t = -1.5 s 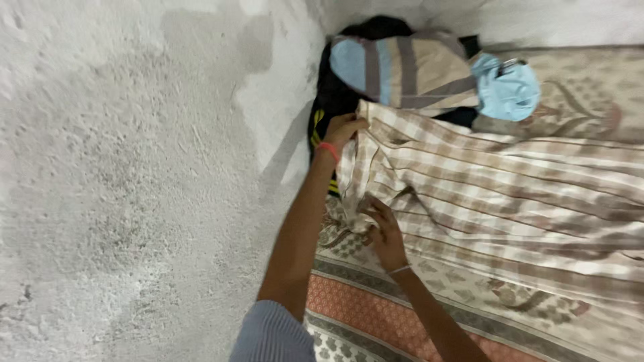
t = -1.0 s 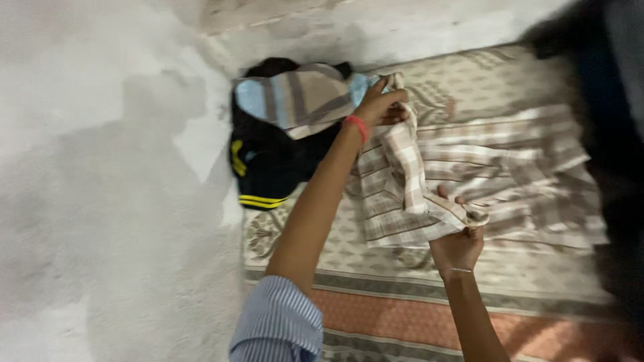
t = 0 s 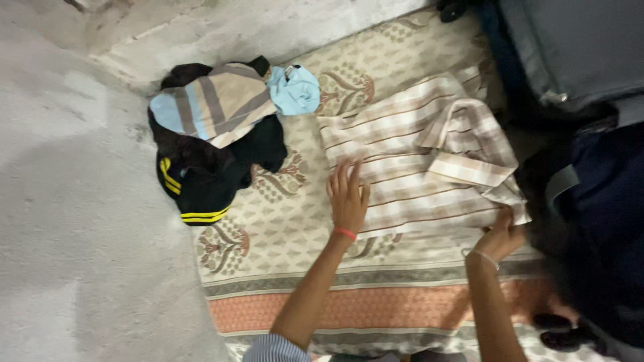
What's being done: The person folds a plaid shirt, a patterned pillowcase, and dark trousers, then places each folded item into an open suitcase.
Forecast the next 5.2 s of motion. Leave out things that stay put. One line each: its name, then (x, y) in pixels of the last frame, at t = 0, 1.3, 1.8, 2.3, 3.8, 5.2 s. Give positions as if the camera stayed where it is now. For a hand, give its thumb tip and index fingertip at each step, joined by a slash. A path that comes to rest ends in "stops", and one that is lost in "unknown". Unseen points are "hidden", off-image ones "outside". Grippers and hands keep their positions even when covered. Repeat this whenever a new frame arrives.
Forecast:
beige and white plaid shirt: (423, 161) (420, 152) (400, 121) (400, 178) (633, 156) outside
left hand: (369, 185)/(359, 162) (381, 85)/(375, 93) (308, 166)/(308, 161) (315, 226)/(300, 216) (587, 230)/(574, 201) outside
right hand: (506, 207)/(501, 205) (447, 193)/(447, 203) (457, 145)/(458, 145) (452, 187)/(465, 172) outside outside

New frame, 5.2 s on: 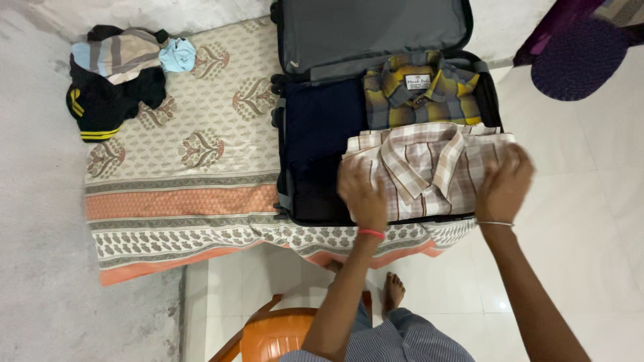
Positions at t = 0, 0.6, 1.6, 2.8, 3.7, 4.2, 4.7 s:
beige and white plaid shirt: (428, 173) (422, 178) (447, 171) (447, 171) hidden hidden hidden
blue and grey patterned pillowcase: (117, 55) (117, 55) (117, 55) (117, 55) (117, 55) (117, 55) (115, 74)
left hand: (383, 171)/(362, 156) (402, 167)/(380, 146) (385, 190)/(372, 153) (213, 138)/(196, 107) (142, 131)/(125, 104) (123, 121)/(106, 100) (121, 111)/(112, 104)
right hand: (488, 164)/(506, 146) (448, 160)/(465, 133) (386, 175)/(390, 146) (205, 135)/(196, 105) (133, 122)/(128, 98) (107, 102)/(106, 92) (114, 84)/(116, 85)

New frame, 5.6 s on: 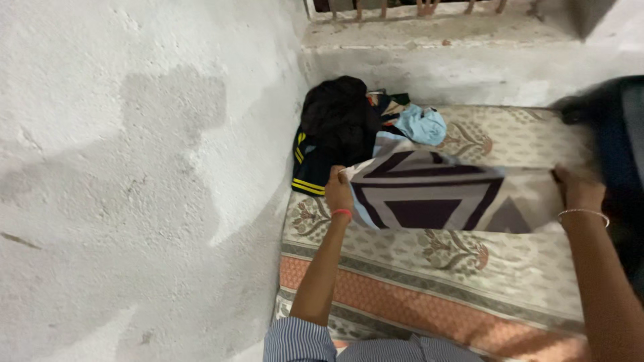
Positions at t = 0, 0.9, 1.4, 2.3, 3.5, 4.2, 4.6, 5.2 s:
blue and grey patterned pillowcase: (438, 193) (433, 216) (437, 154) (469, 214) (440, 211) (450, 214) (452, 209) (466, 215)
left hand: (341, 173)/(342, 171) (395, 204)/(394, 206) (339, 129)/(344, 128) (329, 220)/(329, 224) (430, 235)/(436, 222) (438, 235)/(442, 234) (448, 226)/(450, 224) (469, 207)/(466, 202)
right hand: (559, 167)/(557, 175) (515, 223)/(501, 226) (579, 148)/(584, 152) (572, 266)/(568, 262) (457, 230)/(472, 226) (479, 235)/(484, 235) (470, 232)/(474, 231) (472, 220)/(479, 211)

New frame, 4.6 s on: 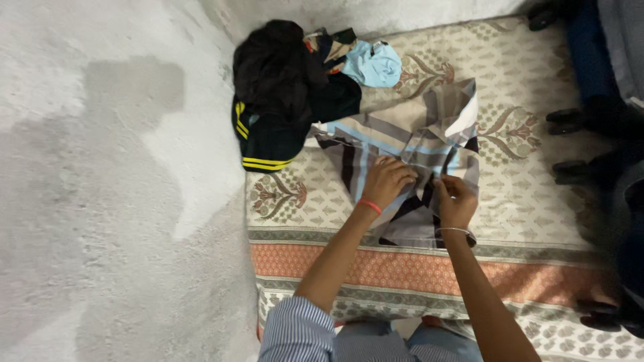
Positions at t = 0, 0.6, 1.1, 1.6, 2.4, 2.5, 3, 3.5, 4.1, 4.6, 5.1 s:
blue and grey patterned pillowcase: (415, 159) (422, 169) (425, 140) (461, 107) outside (478, 9) (442, 145) (444, 154) (438, 142) (441, 156) (444, 155)
left hand: (412, 181)/(414, 177) (418, 162)/(414, 157) (380, 97)/(371, 99) (378, 56)/(366, 50) outside/(333, 2) (352, 52)/(344, 58) (371, 210)/(370, 208) (373, 219)/(373, 211) (403, 186)/(390, 162) (389, 94)/(390, 80) (379, 85)/(383, 81)
right hand: (436, 181)/(441, 178) (427, 174)/(433, 162) (475, 204)/(484, 195) (631, 62)/(607, 42) outside (615, 32)/outside (542, 215)/(530, 193) (512, 222)/(516, 208) (489, 185)/(506, 163) (493, 84)/(480, 67) (498, 73)/(496, 69)

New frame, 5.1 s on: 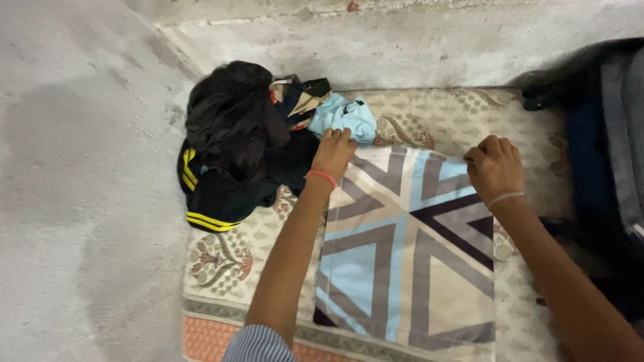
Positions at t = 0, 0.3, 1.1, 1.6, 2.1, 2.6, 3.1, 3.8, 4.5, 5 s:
blue and grey patterned pillowcase: (408, 241) (410, 280) (410, 285) (403, 290) (399, 283) (389, 290) (390, 280) (390, 278) (434, 292) outside
left hand: (344, 152)/(349, 148) (338, 248)/(340, 240) (333, 323)/(338, 315) (374, 266)/(367, 237) (328, 271)/(307, 253) (338, 283)/(330, 242) (431, 283)/(410, 246) (396, 287)/(392, 259) (390, 277)/(399, 269) outside/(638, 282)
right hand: (471, 162)/(470, 158) (478, 261)/(481, 252) (471, 350)/(464, 343) (391, 271)/(408, 239) (400, 263)/(416, 243) (355, 258)/(362, 235) (435, 279)/(416, 251) (398, 273)/(414, 248) (474, 286)/(463, 279) outside

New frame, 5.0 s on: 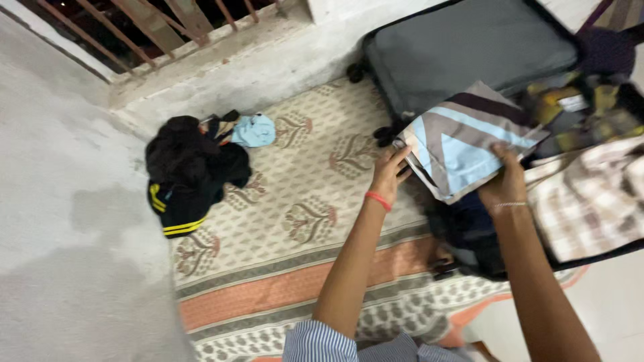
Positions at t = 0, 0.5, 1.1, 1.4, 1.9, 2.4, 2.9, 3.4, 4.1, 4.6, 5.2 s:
blue and grey patterned pillowcase: (465, 141) (470, 159) (464, 159) (469, 161) stops
dark trousers: (179, 151) (179, 151) (179, 151) (179, 151) (179, 151) (179, 151) (179, 151) (179, 151) (193, 168) (301, 187) (292, 209)
left hand: (407, 149)/(405, 145) (425, 154)/(404, 139) (473, 148)/(439, 132) (473, 151)/(437, 133) (454, 160)/(437, 133) (346, 187)/(335, 164) (239, 216)/(225, 196) (192, 200)/(184, 184) (223, 189)/(215, 180) (292, 209)/(274, 181) (274, 248)/(267, 242)
right hand: (495, 150)/(491, 137) (494, 172)/(482, 180) (475, 138)/(488, 111) (476, 140)/(490, 114) (457, 147)/(464, 120) (348, 183)/(342, 156) (241, 207)/(235, 186) (210, 197)/(206, 181) (236, 170)/(233, 170) (318, 157)/(316, 159) (337, 174)/(341, 157)

